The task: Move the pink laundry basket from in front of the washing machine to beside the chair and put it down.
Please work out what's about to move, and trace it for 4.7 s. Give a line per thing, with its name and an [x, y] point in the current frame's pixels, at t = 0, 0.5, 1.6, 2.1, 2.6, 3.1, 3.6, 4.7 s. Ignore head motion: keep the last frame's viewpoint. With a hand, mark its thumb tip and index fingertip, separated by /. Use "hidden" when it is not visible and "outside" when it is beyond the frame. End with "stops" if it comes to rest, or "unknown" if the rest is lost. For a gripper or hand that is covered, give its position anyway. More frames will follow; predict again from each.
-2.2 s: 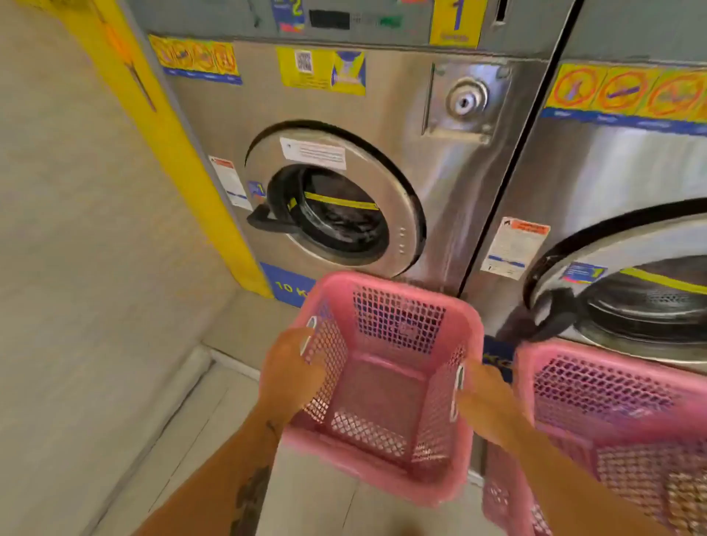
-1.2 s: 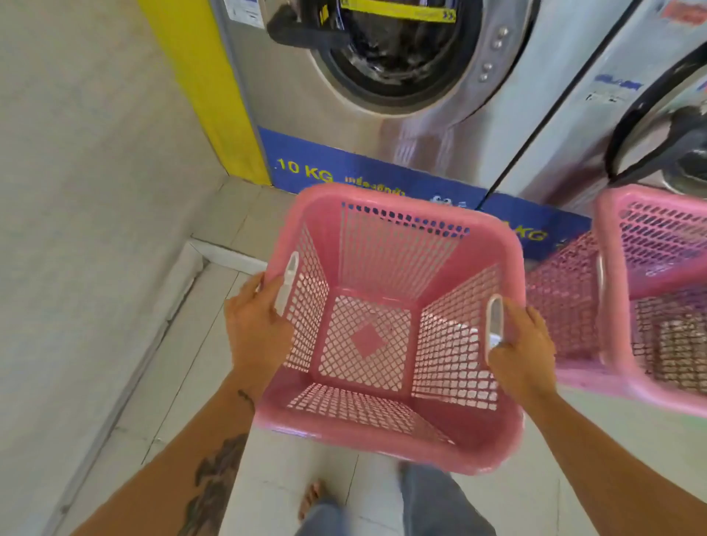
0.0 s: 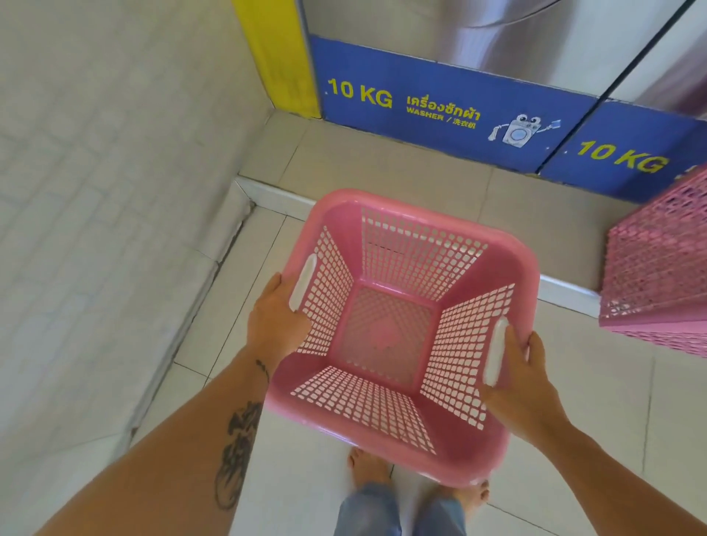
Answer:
pink laundry basket: [398, 337] [386, 316] stops
pink laundry basket: [661, 265] [661, 265] outside outside [695, 426] [677, 433] [679, 439] [679, 439]
left hand: [300, 311]/[304, 271] [416, 285]/[429, 251] outside outside [599, 427]/[604, 383] [602, 448]/[591, 385] outside outside
right hand: [478, 382]/[507, 320] [609, 357]/[622, 305] outside outside outside outside outside outside

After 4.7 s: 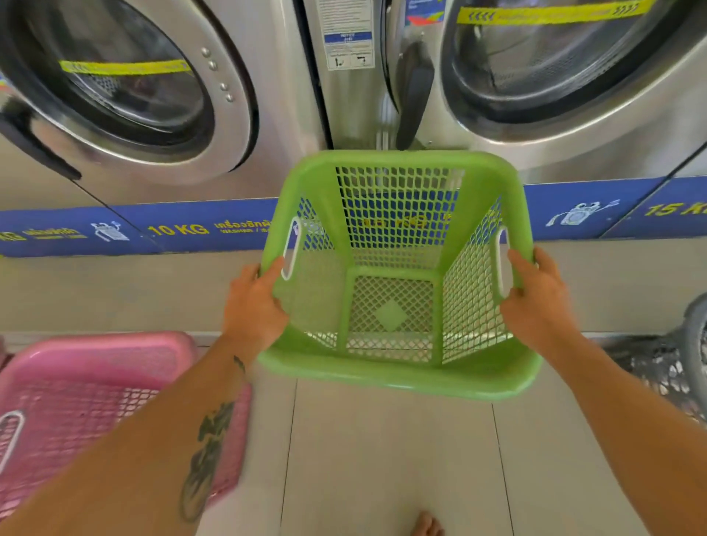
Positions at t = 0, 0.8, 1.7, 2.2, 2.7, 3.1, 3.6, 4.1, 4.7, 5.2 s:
green laundry basket: [398, 276] [336, 448] [339, 469] [295, 402] [295, 402] [295, 402] [295, 402] [295, 402] [295, 402] hidden
left hand: [273, 306]/[279, 263] [167, 509]/[181, 446] outside/[195, 518] outside unknown
right hand: [518, 303]/[510, 257] [442, 523]/[438, 438] outside/[421, 484] outside outside outside outside outside outside outside

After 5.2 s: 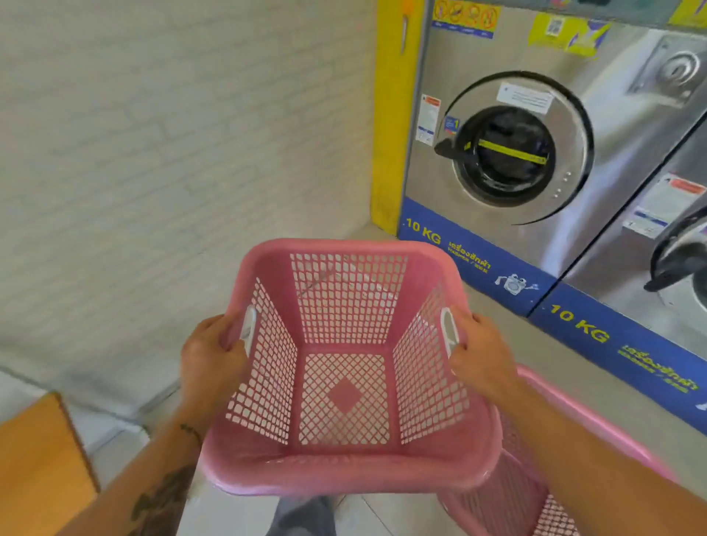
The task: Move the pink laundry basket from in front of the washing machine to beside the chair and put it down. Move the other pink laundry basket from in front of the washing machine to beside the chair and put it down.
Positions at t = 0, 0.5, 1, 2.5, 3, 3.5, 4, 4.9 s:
pink laundry basket: [348, 370] outside hidden hidden outside outside outside hidden
left hand: [233, 350]/[235, 318] outside unknown
right hand: [463, 352]/[448, 311] [336, 489]/[290, 428] unknown

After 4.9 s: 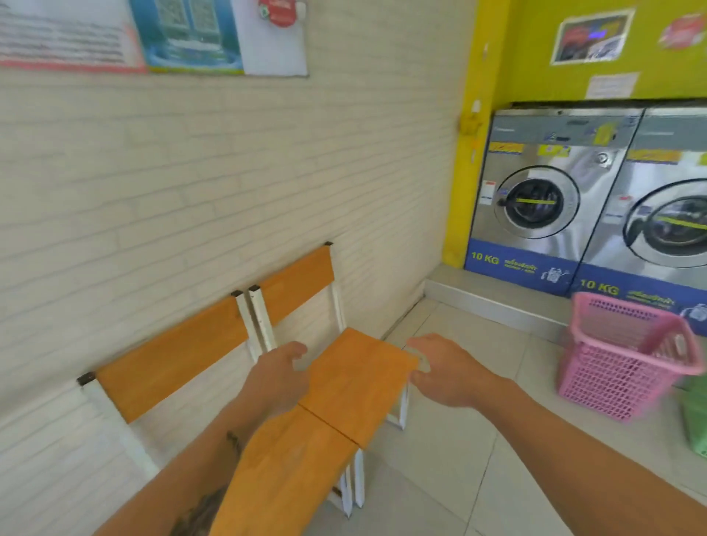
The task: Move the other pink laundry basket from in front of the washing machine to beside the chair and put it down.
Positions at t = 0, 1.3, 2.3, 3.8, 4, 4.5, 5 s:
pink laundry basket: [625, 356] [625, 356] [626, 341] [598, 294] [597, 319] [577, 418] [402, 528]
left hand: [301, 367]/[306, 340] [657, 231]/[662, 225] [612, 292]/[606, 290] [602, 285]/[587, 274] [628, 324]/[606, 313] outside/[681, 507] outside
right hand: [406, 372]/[407, 341] outside [703, 317]/[702, 314] [637, 247]/[615, 236] [621, 260]/[597, 250] [562, 315]/[537, 311] [385, 375]/[349, 370]

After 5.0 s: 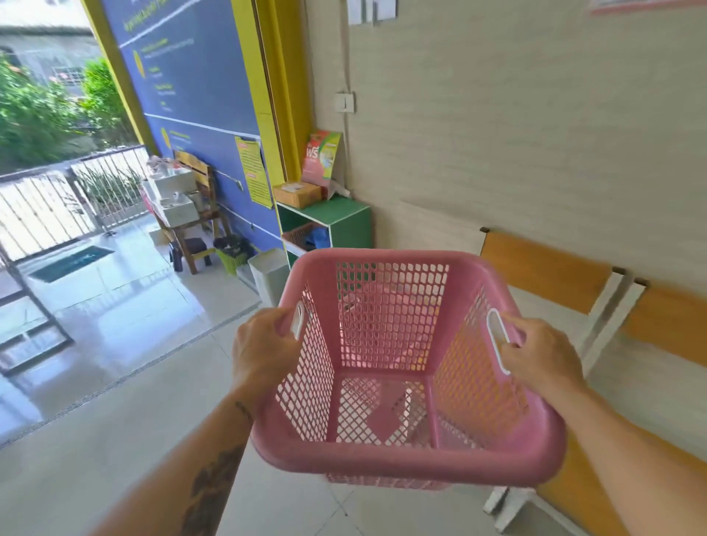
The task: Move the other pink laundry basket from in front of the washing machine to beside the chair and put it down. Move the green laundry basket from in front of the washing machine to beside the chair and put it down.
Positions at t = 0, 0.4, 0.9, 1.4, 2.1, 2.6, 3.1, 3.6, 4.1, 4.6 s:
pink laundry basket: [403, 370] [362, 284] [375, 267] [381, 298] [376, 321] [368, 324] stops
left hand: [284, 328]/[296, 311] [276, 249]/[283, 243] [322, 223]/[330, 215] [343, 258]/[354, 252] [348, 287]/[356, 289] [389, 272]/[403, 273] [552, 356]/[585, 372] unknown
right hand: [508, 343]/[502, 313] [431, 272]/[433, 251] [429, 268]/[436, 252] [415, 298]/[427, 289] [396, 316]/[410, 312] [429, 327]/[445, 324] outside unknown

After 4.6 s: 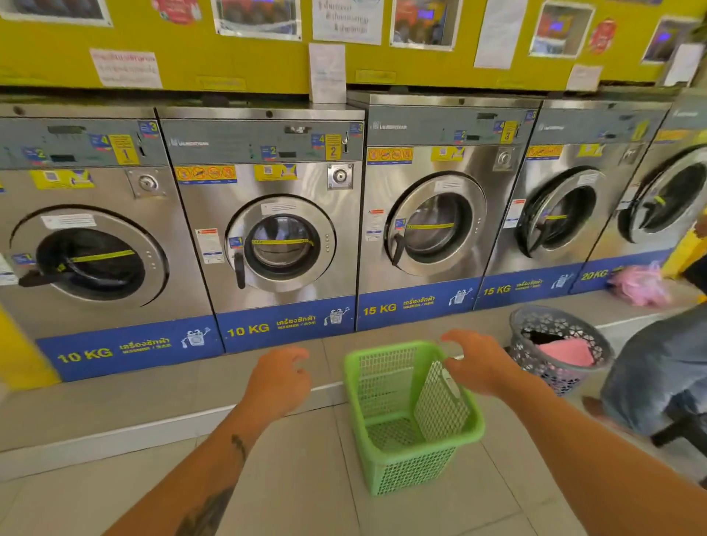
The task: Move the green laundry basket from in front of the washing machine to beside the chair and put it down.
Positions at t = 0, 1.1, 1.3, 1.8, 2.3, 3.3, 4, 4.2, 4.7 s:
green laundry basket: [409, 414] [409, 414] [406, 415] [394, 400] [353, 367] hidden hidden hidden hidden
left hand: [299, 372]/[307, 353] [373, 386]/[359, 372] [365, 400]/[354, 381] [341, 385]/[331, 363] [300, 382]/[278, 362] unknown
right hand: [449, 364]/[442, 341] [455, 362]/[448, 351] [451, 376]/[448, 361] [441, 345]/[427, 328] [401, 290]/[379, 276] unknown

